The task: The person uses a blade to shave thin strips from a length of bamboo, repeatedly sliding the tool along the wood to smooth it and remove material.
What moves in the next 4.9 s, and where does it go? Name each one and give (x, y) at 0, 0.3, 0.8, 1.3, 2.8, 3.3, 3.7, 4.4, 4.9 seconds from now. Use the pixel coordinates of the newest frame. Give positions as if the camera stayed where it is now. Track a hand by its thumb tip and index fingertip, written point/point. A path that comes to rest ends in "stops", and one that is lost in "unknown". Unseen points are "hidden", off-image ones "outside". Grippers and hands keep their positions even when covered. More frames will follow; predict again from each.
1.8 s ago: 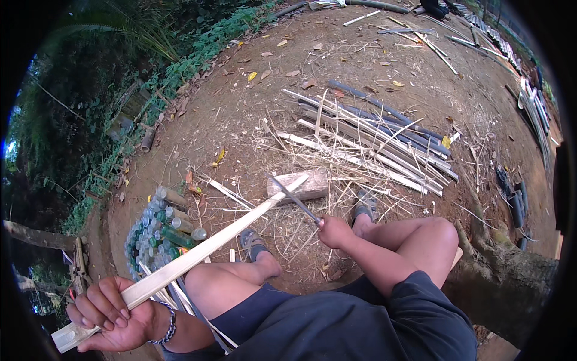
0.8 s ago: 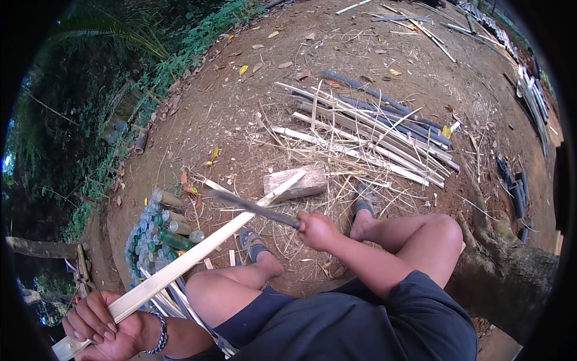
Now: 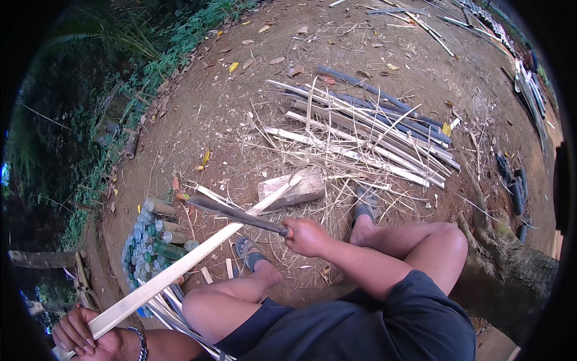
long flat bamboo strip: (198, 254) (196, 251) (184, 252) (173, 288) (185, 260) (191, 245) (191, 259) (193, 261) (187, 248)
machete: (242, 217) (304, 192) (307, 195) (171, 269) (285, 194) (315, 186) (207, 234) (240, 222) (319, 189)
right hand: (293, 235)/(294, 228) (323, 217)/(326, 214) (315, 216)/(321, 217) (240, 293)/(240, 279) (313, 223)/(315, 219) (328, 206)/(332, 206) (264, 257)/(264, 249) (287, 245)/(288, 238) (332, 206)/(336, 210)

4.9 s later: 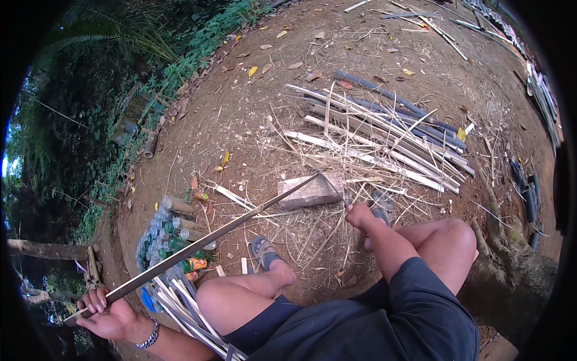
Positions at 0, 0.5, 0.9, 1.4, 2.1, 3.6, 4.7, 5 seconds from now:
long flat bamboo strip: (206, 241) (202, 264) (198, 282) (193, 291) (151, 356) (207, 299) (193, 293) (193, 281)
machete: (335, 191) (260, 213) (225, 252) (210, 254) (287, 226) (259, 230) (281, 212) (278, 211)
left hand: (76, 319)/(82, 304) (98, 351)/(108, 337) outside/(108, 346) outside/(111, 353) outside outside/(127, 358) unknown
right hand: (348, 208)/(352, 212) (297, 249)/(300, 243) (277, 275)/(277, 266) (267, 283)/(267, 273) (313, 255)/(315, 250) (299, 265)/(299, 257) (309, 254)/(311, 246) (308, 253)/(309, 247)

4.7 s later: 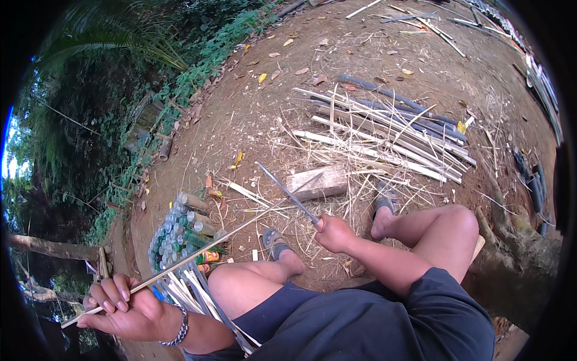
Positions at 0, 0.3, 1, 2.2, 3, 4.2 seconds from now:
long flat bamboo strip: (207, 246) (208, 239) (209, 215) (208, 216) (206, 219) (209, 221)
machete: (290, 195) (287, 194) (263, 199) (232, 201) (314, 185) (338, 191)
left hand: (81, 321)/(99, 307) (73, 305)/(88, 287) (55, 267)/(74, 253) (63, 270)/(73, 250) (66, 277)/(79, 262) (125, 250)/(131, 236)
right hand: (316, 234)/(318, 227) (315, 233)/(316, 228) (308, 223)/(309, 217) (278, 234)/(280, 227) (338, 206)/(339, 204) (337, 215)/(341, 216)

